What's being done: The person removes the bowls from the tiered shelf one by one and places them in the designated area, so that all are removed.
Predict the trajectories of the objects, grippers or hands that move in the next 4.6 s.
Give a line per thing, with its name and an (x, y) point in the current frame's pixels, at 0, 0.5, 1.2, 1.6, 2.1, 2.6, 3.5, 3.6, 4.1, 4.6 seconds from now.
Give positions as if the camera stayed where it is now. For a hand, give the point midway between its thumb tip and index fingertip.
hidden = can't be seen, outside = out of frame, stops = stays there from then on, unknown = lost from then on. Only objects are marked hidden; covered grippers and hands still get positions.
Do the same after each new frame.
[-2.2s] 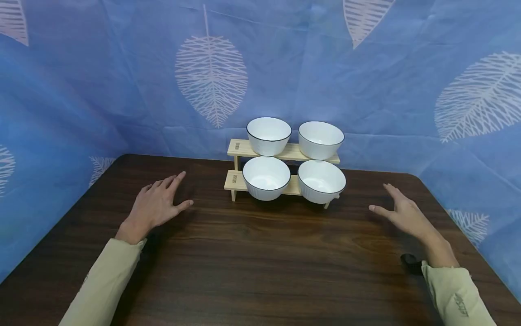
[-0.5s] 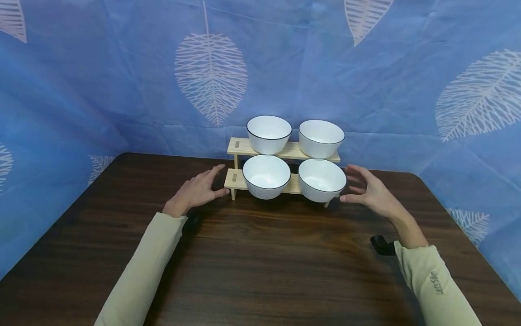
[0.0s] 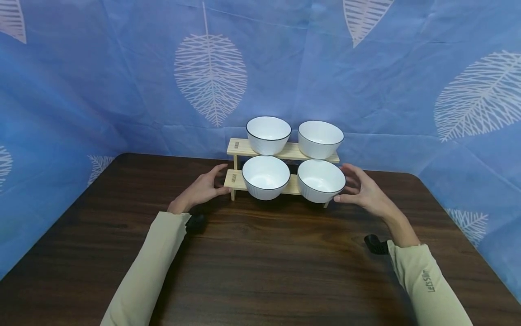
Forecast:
white bowl with dark rim: (321, 181) (321, 181) (321, 181) (321, 181) (319, 183) (317, 192) (302, 213) (299, 216) (281, 223) (261, 227)
right hand: (344, 179) (335, 179) (328, 178) (331, 178) (332, 180) (330, 188) (316, 209) (312, 212) (295, 218) (275, 222)

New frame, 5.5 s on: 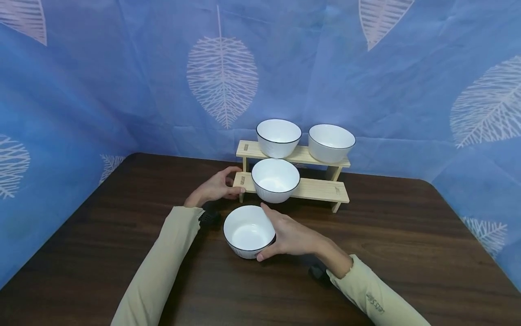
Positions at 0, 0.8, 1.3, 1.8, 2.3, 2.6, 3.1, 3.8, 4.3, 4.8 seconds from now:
white bowl with dark rim: (249, 231) (238, 225) stops
right hand: (265, 228) (258, 224) (260, 221) (279, 218) (294, 207) (299, 195) (298, 184) (283, 177) (289, 178) (293, 179)

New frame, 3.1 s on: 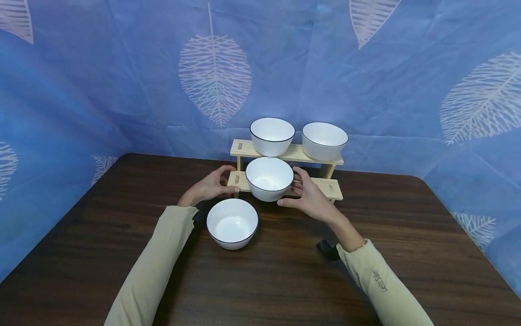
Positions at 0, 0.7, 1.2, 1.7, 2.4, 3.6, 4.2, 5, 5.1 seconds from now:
white bowl with dark rim: (269, 178) (269, 179) (269, 178) (274, 181) (281, 188) (286, 211) (285, 221) (285, 226) (285, 226)
right hand: (292, 182) (278, 176) (283, 176) (287, 178) (297, 186) (299, 208) (299, 217) (301, 223) (302, 222)

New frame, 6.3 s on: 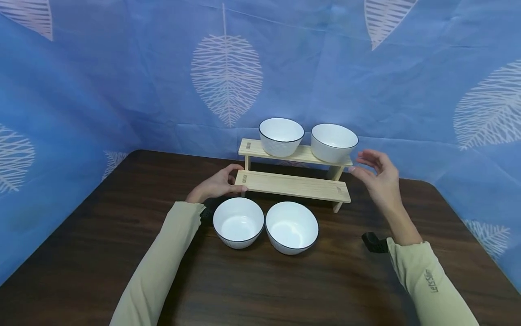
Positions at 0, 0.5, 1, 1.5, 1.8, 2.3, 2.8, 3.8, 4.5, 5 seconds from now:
white bowl with dark rim: (334, 143) (334, 143) (334, 143) (335, 143) (334, 143) (334, 143) (334, 144) (346, 149) (351, 156) (354, 163)
right hand: (362, 158) (364, 148) (358, 147) (354, 142) (351, 140) (346, 139) (348, 141) (360, 146) (364, 153) (369, 159)

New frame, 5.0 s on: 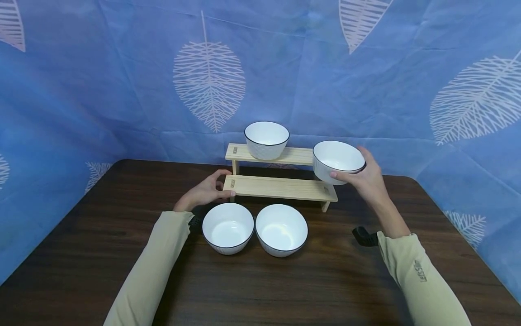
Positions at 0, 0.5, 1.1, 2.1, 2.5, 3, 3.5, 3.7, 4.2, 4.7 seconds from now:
white bowl with dark rim: (338, 162) (340, 171) (339, 183) (336, 207) (338, 220) (338, 226) (334, 230) (329, 233) stops
right hand: (352, 158) (354, 167) (355, 177) (350, 201) (351, 214) (350, 221) (349, 228) (350, 222) (350, 205) (343, 186)

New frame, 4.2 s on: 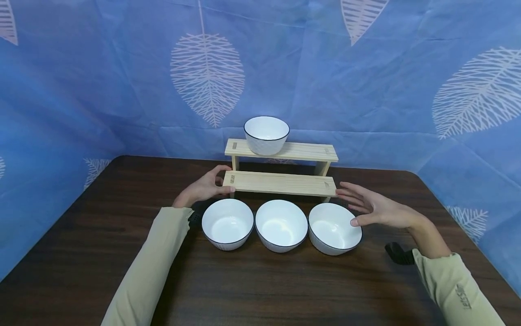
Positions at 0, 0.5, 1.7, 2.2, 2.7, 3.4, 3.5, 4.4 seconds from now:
right hand: (350, 201) (343, 181) (314, 145) (300, 136) (292, 132) (281, 132) (282, 132) (286, 128)

